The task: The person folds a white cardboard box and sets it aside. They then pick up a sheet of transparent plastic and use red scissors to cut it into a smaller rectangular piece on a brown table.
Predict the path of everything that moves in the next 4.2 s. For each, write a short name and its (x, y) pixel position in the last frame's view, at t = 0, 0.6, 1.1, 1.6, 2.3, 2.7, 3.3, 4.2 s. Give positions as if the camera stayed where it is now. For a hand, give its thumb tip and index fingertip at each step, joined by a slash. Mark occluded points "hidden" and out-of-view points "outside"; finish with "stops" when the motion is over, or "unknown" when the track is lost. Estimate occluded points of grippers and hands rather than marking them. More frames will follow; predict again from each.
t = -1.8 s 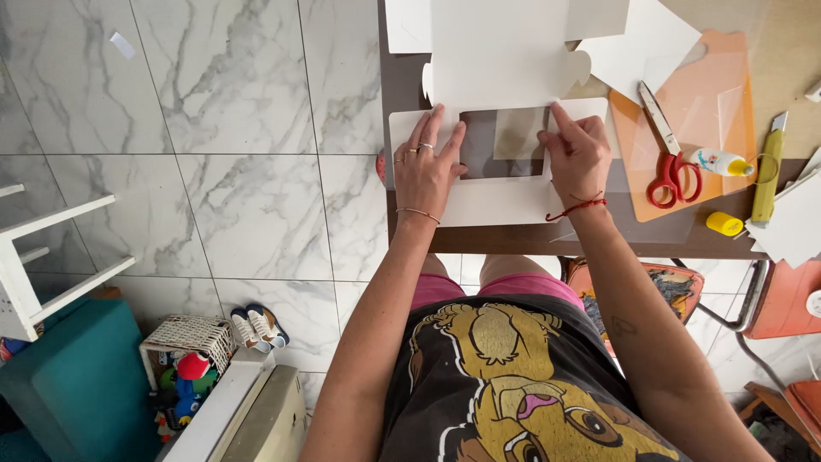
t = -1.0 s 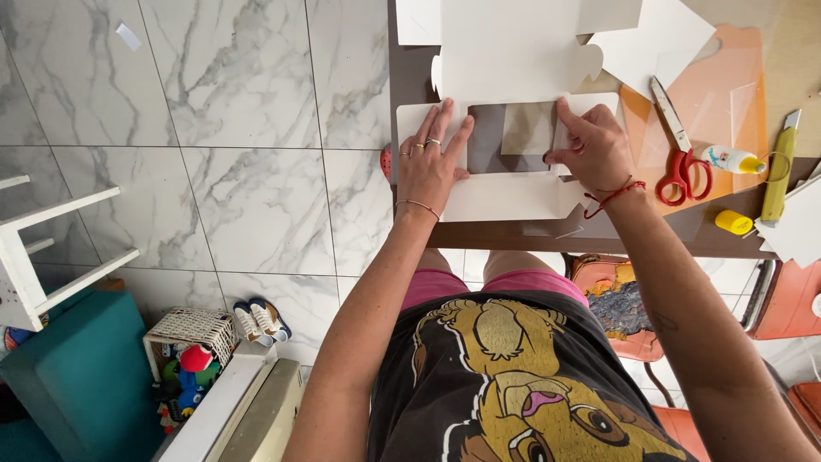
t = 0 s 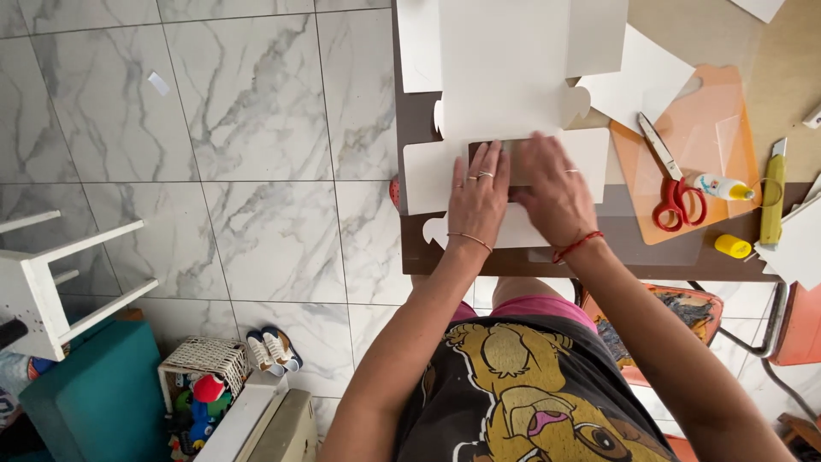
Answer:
left hand: (502, 177)/(507, 156) (494, 202)/(502, 143) (495, 206)/(489, 138) (474, 196)/(469, 140) (462, 172)/(472, 138) (461, 176)/(472, 139) stops
right hand: (521, 194)/(521, 141) (524, 207)/(529, 136) (540, 206)/(545, 135) (540, 204)/(544, 134) (494, 202)/(505, 142) (497, 213)/(508, 134) (538, 204)/(554, 129) (548, 203)/(556, 130)

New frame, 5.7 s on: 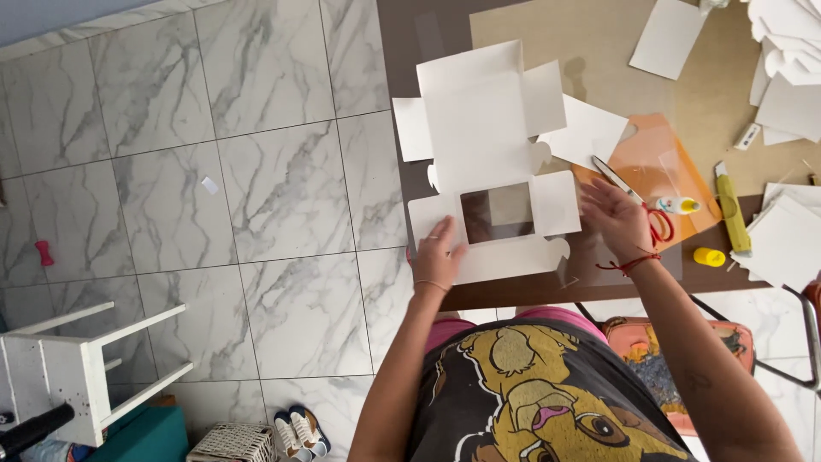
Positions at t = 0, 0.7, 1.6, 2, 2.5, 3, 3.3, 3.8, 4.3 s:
white cardboard box with window: (486, 160) (483, 158) (482, 159) (482, 162) (483, 162) (485, 159) (484, 161) (503, 162) (570, 183)
left hand: (464, 247)/(453, 219) (467, 267)/(455, 255) (497, 273)/(466, 247) (438, 262)/(431, 251) (425, 252)/(409, 242) (433, 253)/(427, 252) (421, 252)/(419, 251) (434, 256)/(434, 258) (494, 289)/(489, 282)
right hand: (583, 210)/(595, 177) (560, 233)/(560, 224) (553, 255)/(546, 228) (597, 242)/(617, 205) (577, 227)/(583, 219) (578, 227)/(578, 223) (585, 225)/(587, 223) (631, 207)/(628, 203) (775, 249)/(772, 235)

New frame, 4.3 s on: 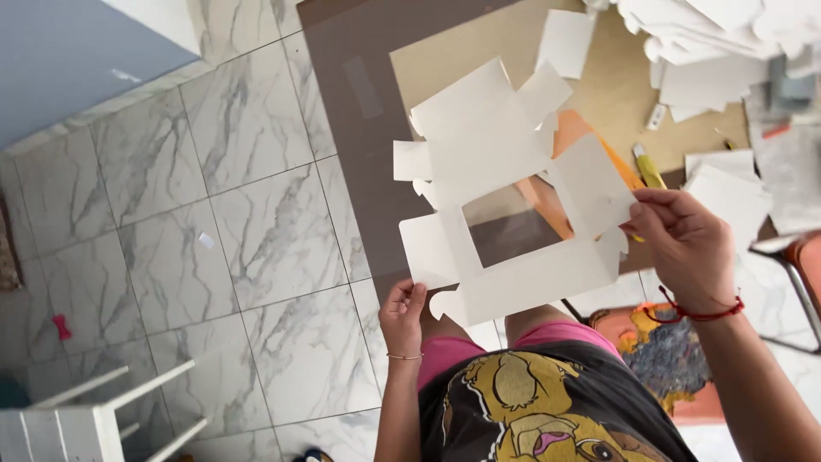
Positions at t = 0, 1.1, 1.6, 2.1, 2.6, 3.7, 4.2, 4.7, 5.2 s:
white cardboard box with window: (500, 184) (732, 425) (709, 370) stops
small glue bottle with yellow top: (598, 187) (598, 187) (598, 187) (598, 187) (598, 187) (598, 187) (598, 187) (642, 146) (644, 110)
left hand: (422, 288)/(421, 283) (700, 400)/(698, 390) (599, 396)/(611, 384) (547, 388)/(554, 361) (476, 317)/(465, 273) (470, 248)/(466, 230) (457, 258)/(452, 253) (537, 215)/(522, 202) (548, 201)/(530, 189)
right hand: (637, 209)/(636, 198) outside outside (645, 414)/(643, 402) (577, 266)/(580, 254) outside (620, 197)/(629, 159) (627, 143)/(633, 128) (635, 138)/(654, 121)

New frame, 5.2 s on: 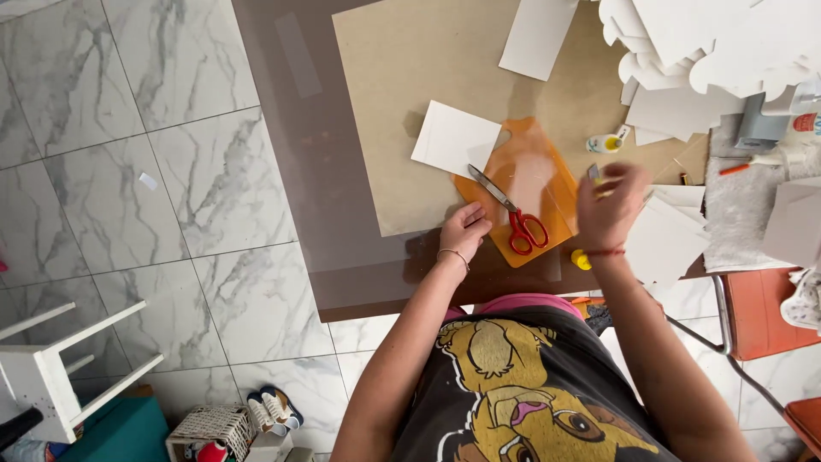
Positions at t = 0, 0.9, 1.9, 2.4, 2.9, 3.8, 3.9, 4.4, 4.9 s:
red-handled scissors: (512, 210) (548, 211) (629, 190) (610, 219) stops
white rectangular card: (455, 139) (455, 139) (464, 101) (429, 145) stops
transparent plastic sheet: (472, 225) (472, 225) (472, 225) (480, 217) (471, 211) (489, 202) (487, 199) (456, 207) (446, 209)
left hand: (492, 223)/(478, 203) (486, 222)/(469, 195) (489, 166)/(466, 124) (426, 222)/(400, 203) (343, 297)/(325, 288) (392, 244)/(387, 244) (406, 242)/(395, 235) (358, 278)/(349, 261) (361, 295)/(354, 285)
right hand: (589, 176)/(609, 164) (552, 244)/(565, 219) (589, 223)/(598, 201) (511, 202)/(557, 152) (586, 179)/(597, 184) (621, 240)/(624, 240) (617, 238)/(617, 238) (580, 210)/(575, 207) (467, 254)/(463, 245)

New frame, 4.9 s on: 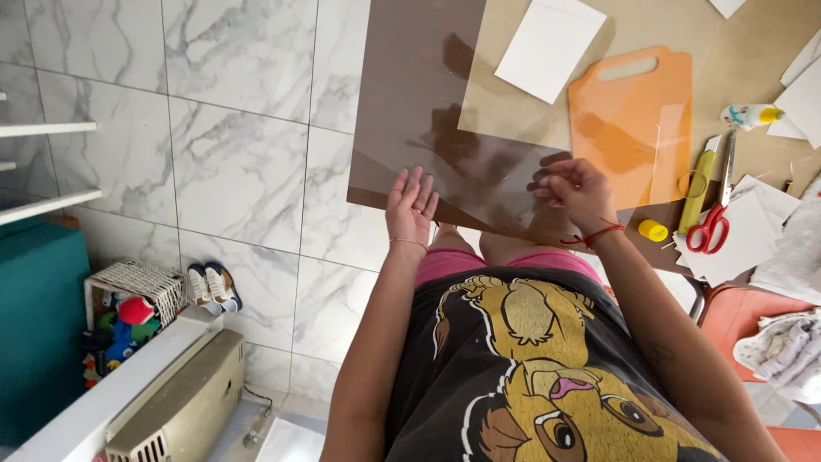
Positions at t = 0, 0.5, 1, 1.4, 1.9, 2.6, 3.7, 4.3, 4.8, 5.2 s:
red-handled scissors: (721, 203) (721, 203) (721, 203) (721, 203) (721, 203) (721, 203) (726, 203) (721, 205) (675, 228) (609, 194)
left hand: (414, 182)/(406, 170) (434, 180)/(418, 164) (485, 211)/(472, 193) (492, 205)/(480, 195) (497, 203)/(484, 194) (496, 201)/(488, 194) (494, 202)/(489, 196) (490, 202)/(485, 198) stops
right hand: (553, 180)/(551, 168) (550, 182)/(560, 173) (542, 173)/(557, 164) (550, 166)/(562, 159) (548, 165)/(560, 158) (559, 165)/(573, 156) (692, 220)/(706, 213) (694, 234)/(722, 219) (666, 266)/(678, 268) (611, 217)/(606, 223)

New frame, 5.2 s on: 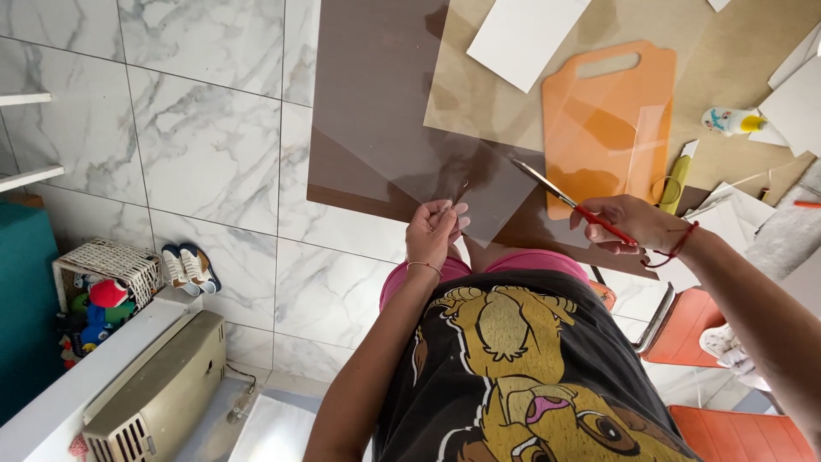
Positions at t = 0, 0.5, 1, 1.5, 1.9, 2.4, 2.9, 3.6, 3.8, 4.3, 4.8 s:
red-handled scissors: (577, 209) (566, 204) (566, 201) (565, 201) (567, 202) (555, 193) (551, 191) (537, 180) (536, 178) (532, 177) (561, 194)
left hand: (454, 210)/(450, 206) (453, 212)/(450, 207) (453, 211)/(450, 206) (453, 211)/(450, 207) (455, 213)/(451, 209) (456, 213)/(452, 205) (457, 214)/(453, 206) (464, 222)/(461, 212) (466, 223)/(463, 214) (468, 226)/(465, 217) (474, 229)/(472, 223)
right hand: (580, 231)/(575, 235) (577, 229)/(562, 228) (576, 224)/(560, 222) (567, 228)/(565, 223) (563, 235)/(571, 229) (551, 221)/(551, 213) (553, 223)/(554, 217) (542, 213)/(539, 207) (541, 211)/(537, 207) (536, 212)/(532, 203) (557, 226)/(565, 226)

